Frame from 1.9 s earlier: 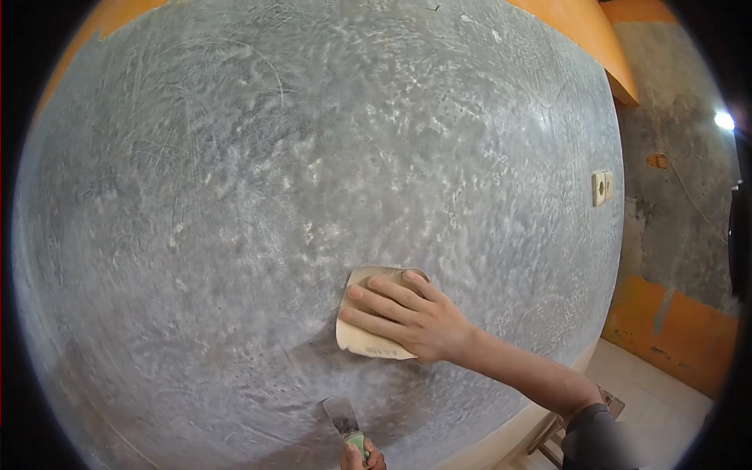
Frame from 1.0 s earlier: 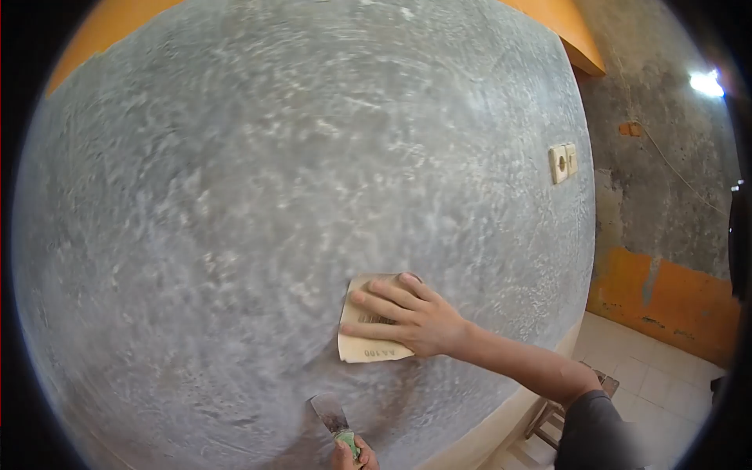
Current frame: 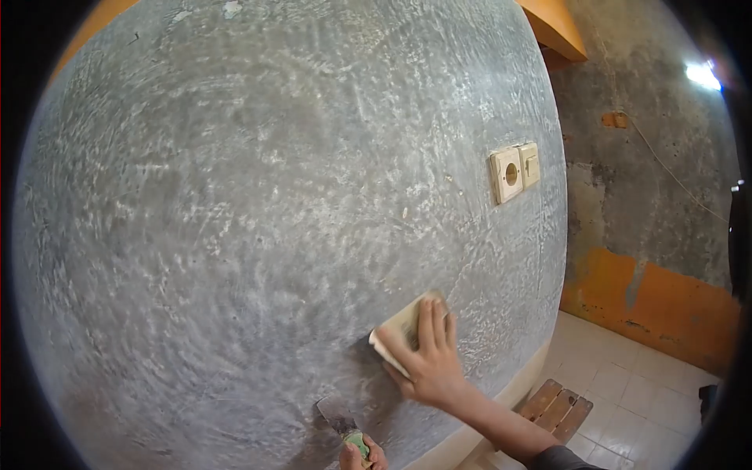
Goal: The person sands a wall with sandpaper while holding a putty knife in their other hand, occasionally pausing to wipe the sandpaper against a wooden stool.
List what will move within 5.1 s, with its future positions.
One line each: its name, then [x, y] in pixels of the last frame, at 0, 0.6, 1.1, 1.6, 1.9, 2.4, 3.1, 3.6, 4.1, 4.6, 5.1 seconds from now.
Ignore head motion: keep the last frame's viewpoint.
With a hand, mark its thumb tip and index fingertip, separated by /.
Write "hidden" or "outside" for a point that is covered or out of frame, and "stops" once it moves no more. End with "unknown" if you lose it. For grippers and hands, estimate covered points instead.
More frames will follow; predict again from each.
beige sandpaper sheet: [409, 329] [470, 272] [529, 244] [507, 262] [521, 254] [554, 190] [565, 221] [571, 186] [567, 149] [564, 150] [563, 136]
putty knife with green handle: [347, 430] [364, 416] [430, 386] [470, 358] [483, 340] [507, 317] [542, 293] stops
left hand: [350, 442]/[372, 444] [364, 428]/[382, 433] [437, 397]/[449, 401] [475, 368]/[485, 380] [487, 349]/[495, 356] [511, 322]/[519, 331] [550, 296]/[552, 301] stops
right hand: [391, 366]/[382, 328] [434, 305]/[452, 266] [499, 268]/[523, 235] [511, 280]/[501, 263] [516, 269]/[514, 246] [545, 208]/[548, 179] [557, 233]/[559, 208] [567, 200]/[566, 177] [563, 163]/[563, 139] [555, 164]/[560, 138] [554, 147]/[558, 121]

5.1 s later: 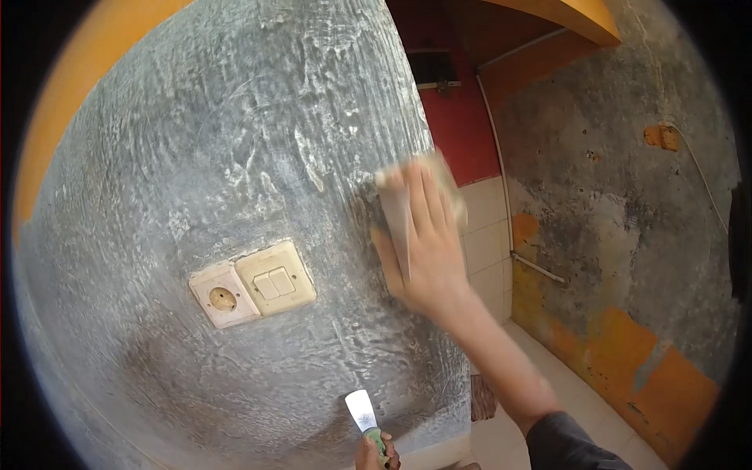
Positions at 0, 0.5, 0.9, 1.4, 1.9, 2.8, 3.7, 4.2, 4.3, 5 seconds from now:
beige sandpaper sheet: [418, 202] [427, 250] [421, 286] [423, 332] [431, 336] [386, 321] [384, 320] [334, 362] [345, 354] [315, 353]
putty knife with green handle: [369, 427] [367, 427] [367, 425] [370, 423] [370, 425] [323, 422] [297, 425] [298, 430] [296, 430] [253, 426]
left hand: [372, 438]/[387, 438] [368, 437]/[385, 436] [369, 434]/[389, 434] [370, 435]/[390, 435] [372, 433]/[390, 434] [316, 431]/[339, 436] [293, 437]/[313, 440] [294, 438]/[315, 441] [289, 439]/[314, 442] [246, 432]/[269, 439]
right hand: [382, 231]/[399, 170] [395, 284]/[412, 234] [393, 317]/[409, 272] [390, 356]/[409, 315] [402, 359]/[423, 323] [364, 347]/[373, 307] [341, 346]/[358, 309] [324, 379]/[306, 351] [338, 375]/[319, 347] [303, 368]/[292, 339]

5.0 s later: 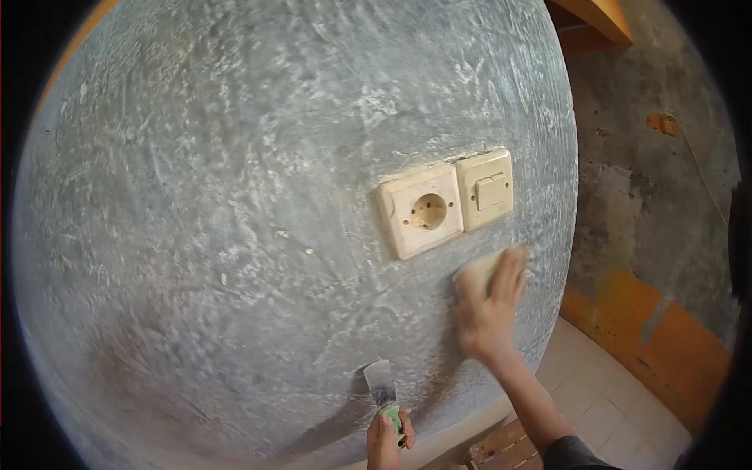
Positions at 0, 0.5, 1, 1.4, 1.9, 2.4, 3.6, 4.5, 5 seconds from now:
beige sandpaper sheet: [488, 278] [466, 326] [484, 342] [542, 250] [431, 342] [443, 289] [205, 307] [216, 326] [182, 253]
putty knife with green handle: [387, 403] [353, 414] [384, 402] [418, 382] [376, 400] [325, 415] [216, 431] stops
left hand: [385, 412]/[407, 412] [349, 425]/[369, 426] [378, 413]/[392, 416] [418, 393]/[427, 396] [360, 412]/[390, 423] [315, 428]/[349, 428] [208, 442]/[238, 445] stops
right hand: [464, 304]/[462, 268] [429, 341]/[453, 309] [463, 359]/[477, 331] [494, 283]/[508, 241] [435, 356]/[408, 339] [412, 339]/[392, 305] [216, 336]/[190, 301] [245, 347]/[179, 332] [200, 314]/[150, 273]

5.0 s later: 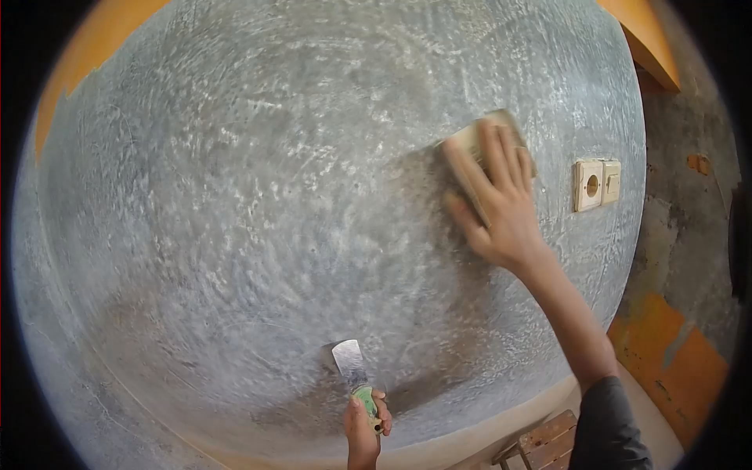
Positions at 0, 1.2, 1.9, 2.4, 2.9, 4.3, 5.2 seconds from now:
beige sandpaper sheet: [486, 159] [278, 318] [297, 287] [257, 304] [176, 257] [192, 313] [126, 308]
putty knife with green handle: [358, 384] [249, 391] [255, 393] [233, 389] [186, 382] [176, 388] [148, 383]
left hand: [351, 398]/[381, 397] [240, 397]/[264, 406] [246, 398]/[271, 404] [221, 396]/[250, 402] [179, 385]/[198, 393] [167, 392]/[186, 401] [142, 386]/[157, 391]
right hand: [447, 225]/[431, 167] [276, 340]/[254, 304] [302, 291]/[292, 255] [265, 341]/[232, 310] [183, 285]/[164, 252] [191, 323]/[184, 298] [132, 321]/[119, 297]

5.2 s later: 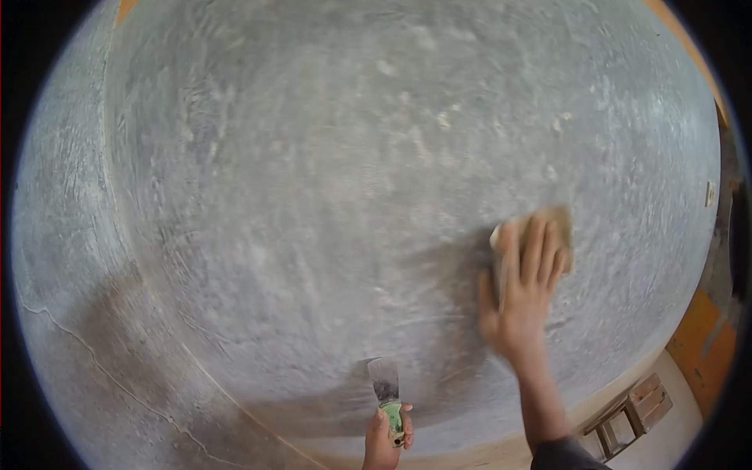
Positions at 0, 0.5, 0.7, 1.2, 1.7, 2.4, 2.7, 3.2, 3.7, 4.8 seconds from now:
beige sandpaper sheet: [531, 247] [324, 338] [368, 223] [269, 299] [248, 232] [344, 408] [353, 407] [369, 416] [417, 403] [474, 361]
putty knife with green handle: [389, 399] [297, 401] [284, 400] [279, 394] [248, 382] [265, 384] [272, 385] [290, 393] [323, 402] [368, 407]
left hand: [380, 410]/[407, 407] [287, 408]/[314, 411] [275, 406]/[302, 411] [267, 401]/[297, 404] [237, 389]/[263, 394] [252, 394]/[275, 407] [257, 393]/[277, 412] [275, 397]/[293, 418] [306, 405]/[331, 423] [362, 415]/[383, 425]
right hand: [494, 277]/[512, 225] [348, 343]/[322, 302] [340, 283]/[312, 226] [285, 328]/[239, 303] [257, 262]/[222, 222] [322, 412]/[331, 395] [324, 406]/[345, 392] [345, 411]/[375, 403] [387, 403]/[418, 390] [449, 374]/[472, 347]

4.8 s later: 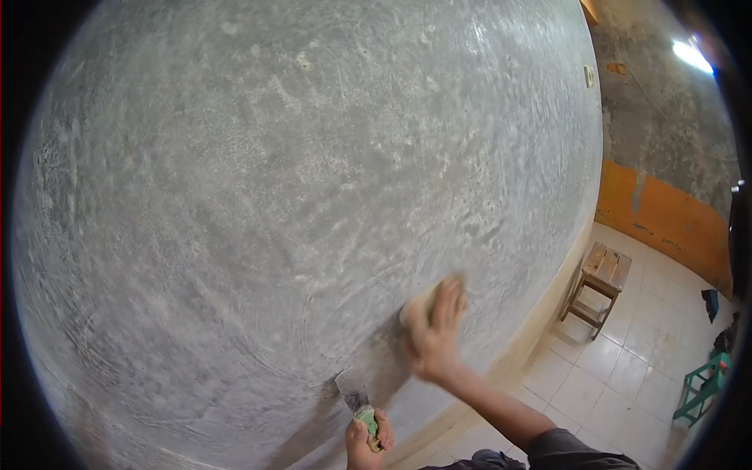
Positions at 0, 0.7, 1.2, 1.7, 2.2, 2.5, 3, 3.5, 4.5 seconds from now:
beige sandpaper sheet: [431, 305] [490, 228] [474, 304] [549, 218] [497, 294] [530, 254] [530, 251] [542, 224] [575, 157]
putty knife with green handle: [360, 407] [390, 393] [446, 353] [463, 338] [469, 319] [477, 313] [487, 301] [515, 270] [550, 233]
left hand: [359, 417]/[385, 414] [390, 400]/[414, 402] [447, 363]/[465, 363] [464, 348]/[482, 349] [463, 330]/[483, 337] [474, 321]/[488, 331] [486, 306]/[499, 318] [516, 275]/[526, 285] [553, 235]/[560, 242]
right hand: [414, 331]/[422, 294] [458, 258]/[476, 212] [488, 317]/[471, 285] [516, 247]/[525, 217] [493, 295]/[496, 272] [515, 267]/[536, 243] [515, 268]/[524, 238] [528, 243]/[533, 217] [560, 181]/[562, 156]

